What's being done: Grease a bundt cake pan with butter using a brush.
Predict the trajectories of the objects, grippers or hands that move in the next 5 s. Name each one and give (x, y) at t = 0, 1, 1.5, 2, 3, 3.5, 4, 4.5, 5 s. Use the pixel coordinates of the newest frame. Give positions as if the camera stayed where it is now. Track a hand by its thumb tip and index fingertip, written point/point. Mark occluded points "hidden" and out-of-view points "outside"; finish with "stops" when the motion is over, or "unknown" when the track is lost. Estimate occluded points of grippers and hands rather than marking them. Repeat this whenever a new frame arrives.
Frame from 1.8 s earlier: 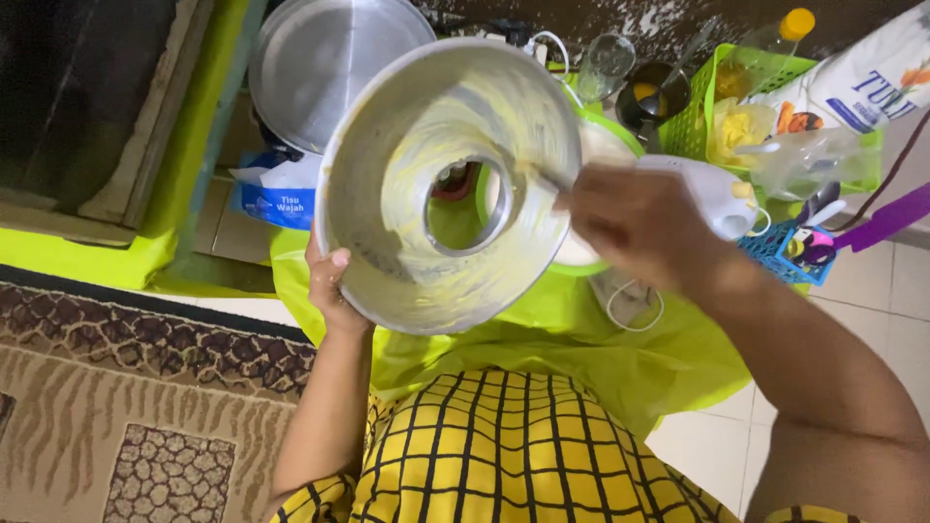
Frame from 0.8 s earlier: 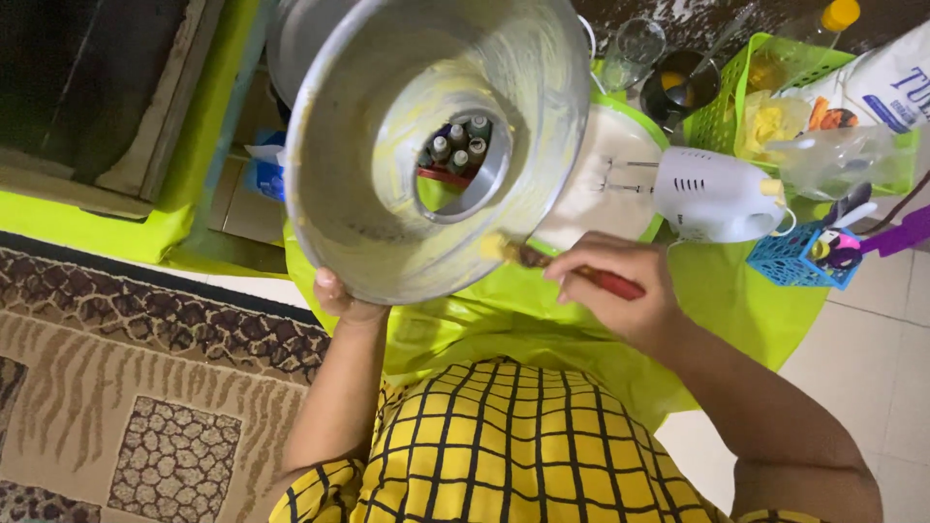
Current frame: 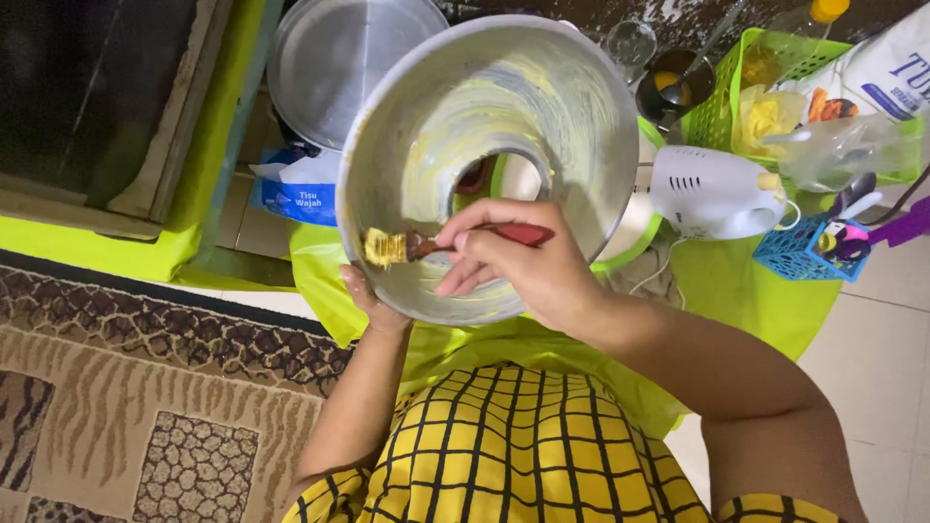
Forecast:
aluminum bundt cake pan: (488, 169) (501, 213) (518, 217) (517, 224) (502, 238) (510, 248) (491, 238) (467, 231) (459, 225)
red-handled pastry brush: (453, 241) (553, 89) (493, 132) (543, 116) (584, 158) (524, 168) (550, 163) (573, 162) (535, 161)
left hand: (355, 264)/(370, 207) (357, 254)/(393, 250) (357, 219)/(383, 192) (371, 208)/(397, 188) (371, 198)/(406, 189) (379, 206)/(401, 195) (371, 213)/(389, 191) (350, 220)/(360, 179) (333, 235)/(347, 177)
right hand: (466, 245)/(443, 244) (568, 102)/(576, 112) (476, 142)/(482, 142) (557, 141)/(566, 155) (622, 207)/(610, 199) (567, 191)/(534, 168) (598, 192)/(570, 187) (599, 206)/(586, 199) (555, 204)/(553, 199)

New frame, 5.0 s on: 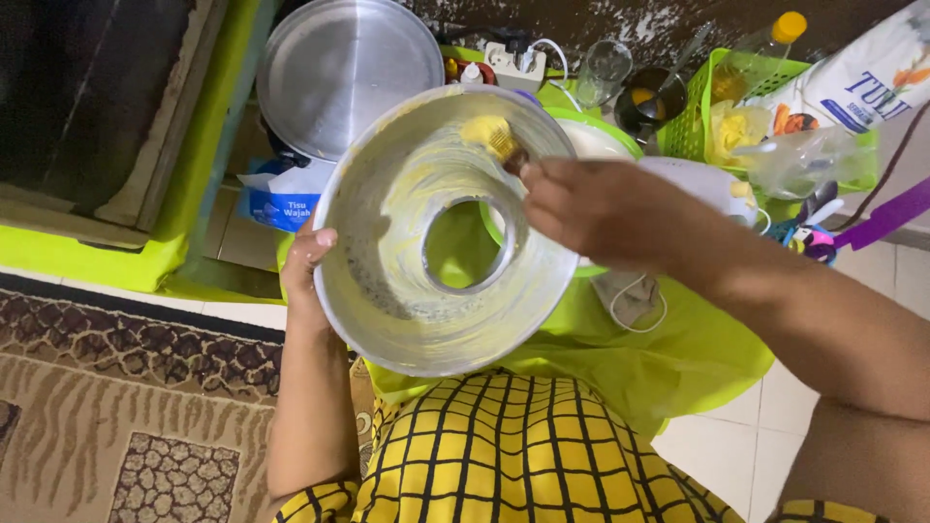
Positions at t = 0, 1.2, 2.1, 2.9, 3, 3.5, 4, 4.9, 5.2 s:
aluminum bundt cake pan: (449, 231) (453, 195) (448, 171) (465, 175) (476, 179) (434, 171) (480, 182) (478, 187) (483, 193)
red-handled pastry brush: (523, 167) (494, 319) (475, 257) (452, 292) (450, 236) (489, 292) (474, 221) (507, 259) (600, 188)
left hand: (324, 241)/(337, 184) (320, 245)/(336, 199) (309, 269)/(323, 249) (359, 276)/(344, 208) (374, 281)/(352, 203) (299, 281)/(308, 248) (382, 262)/(358, 176) (379, 275)/(352, 177) (357, 283)/(361, 203)
right hand: (544, 208)/(541, 204) (495, 341)/(482, 342) (475, 267)/(473, 273) (457, 306)/(456, 310) (446, 251)/(443, 251) (520, 313)/(501, 324) (488, 246)/(473, 249) (523, 293)/(507, 279) (609, 223)/(602, 209)

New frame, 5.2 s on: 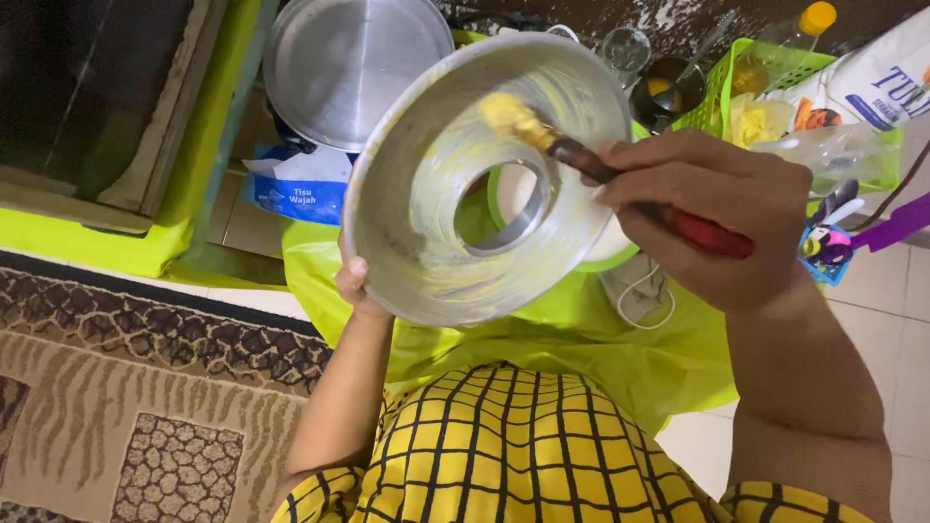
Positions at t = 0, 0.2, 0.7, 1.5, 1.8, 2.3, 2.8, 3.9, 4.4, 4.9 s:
aluminum bundt cake pan: (488, 180) (468, 187) (424, 163) (422, 160) (425, 154) (437, 211) (438, 212) (403, 180) (374, 158) (371, 156)
red-handled pastry brush: (607, 174) (618, 201) (588, 272) (581, 224) (503, 313) (588, 177) (384, 287) (404, 129) (429, 277) (469, 255)
left hand: (359, 268)/(364, 188) (331, 259)/(352, 212) (305, 236)/(323, 220) (286, 248)/(302, 235) (313, 267)/(321, 243) (335, 306)/(324, 196) (336, 303)/(326, 195) (307, 281)/(283, 186) (298, 269)/(253, 183) (293, 262)/(253, 179)
right hand: (616, 211)/(609, 196) (638, 237)/(621, 227) (597, 291)/(591, 298) (584, 248)/(583, 222) (510, 331)/(501, 333) (588, 197)/(597, 178) (402, 306)/(376, 312) (412, 158)/(404, 153) (437, 291)/(431, 289) (468, 268)/(465, 265)

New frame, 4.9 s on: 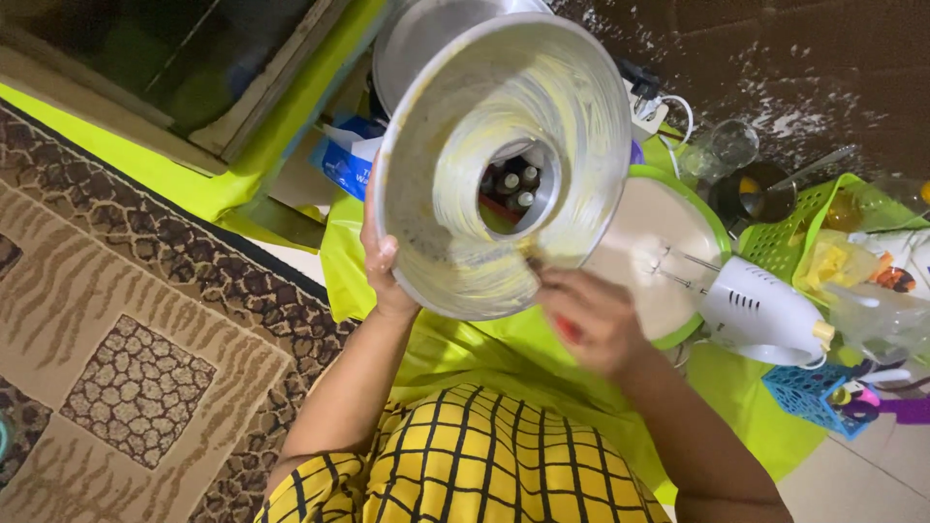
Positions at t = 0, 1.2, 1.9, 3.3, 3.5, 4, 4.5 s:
aluminum bundt cake pan: (503, 167) (604, 196) (697, 222) (683, 253) (680, 270) (645, 282) (604, 263)
red-handled pastry brush: (546, 288) (573, 334) (646, 376) (773, 360) (881, 330) (813, 302) (769, 334)
left hand: (393, 245)/(377, 147) (468, 258)/(473, 140) (551, 284)/(560, 151) (562, 272)/(603, 160) (562, 272)/(599, 170) (532, 246)/(565, 205) (487, 230)/(509, 197)
right hand: (541, 300)/(539, 296) (567, 353)/(570, 352) (654, 394)/(656, 393) (765, 381)/(757, 375) (856, 359)/(837, 348) (782, 368)/(766, 357) (753, 372)/(754, 350)

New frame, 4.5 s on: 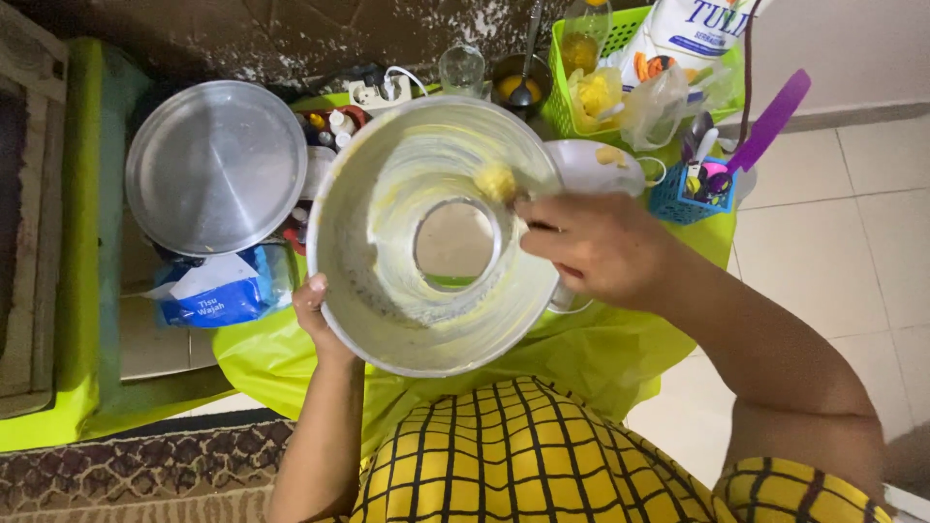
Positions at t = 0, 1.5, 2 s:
aluminum bundt cake pan: (437, 237) (301, 208) (282, 218)
red-handled pastry brush: (532, 215) (752, 82) (663, 82)
left hand: (314, 294)/(322, 250) (205, 317)/(206, 258) (189, 346)/(197, 315)
right hand: (548, 251)/(530, 236) (788, 73)/(781, 65) (666, 101)/(669, 81)

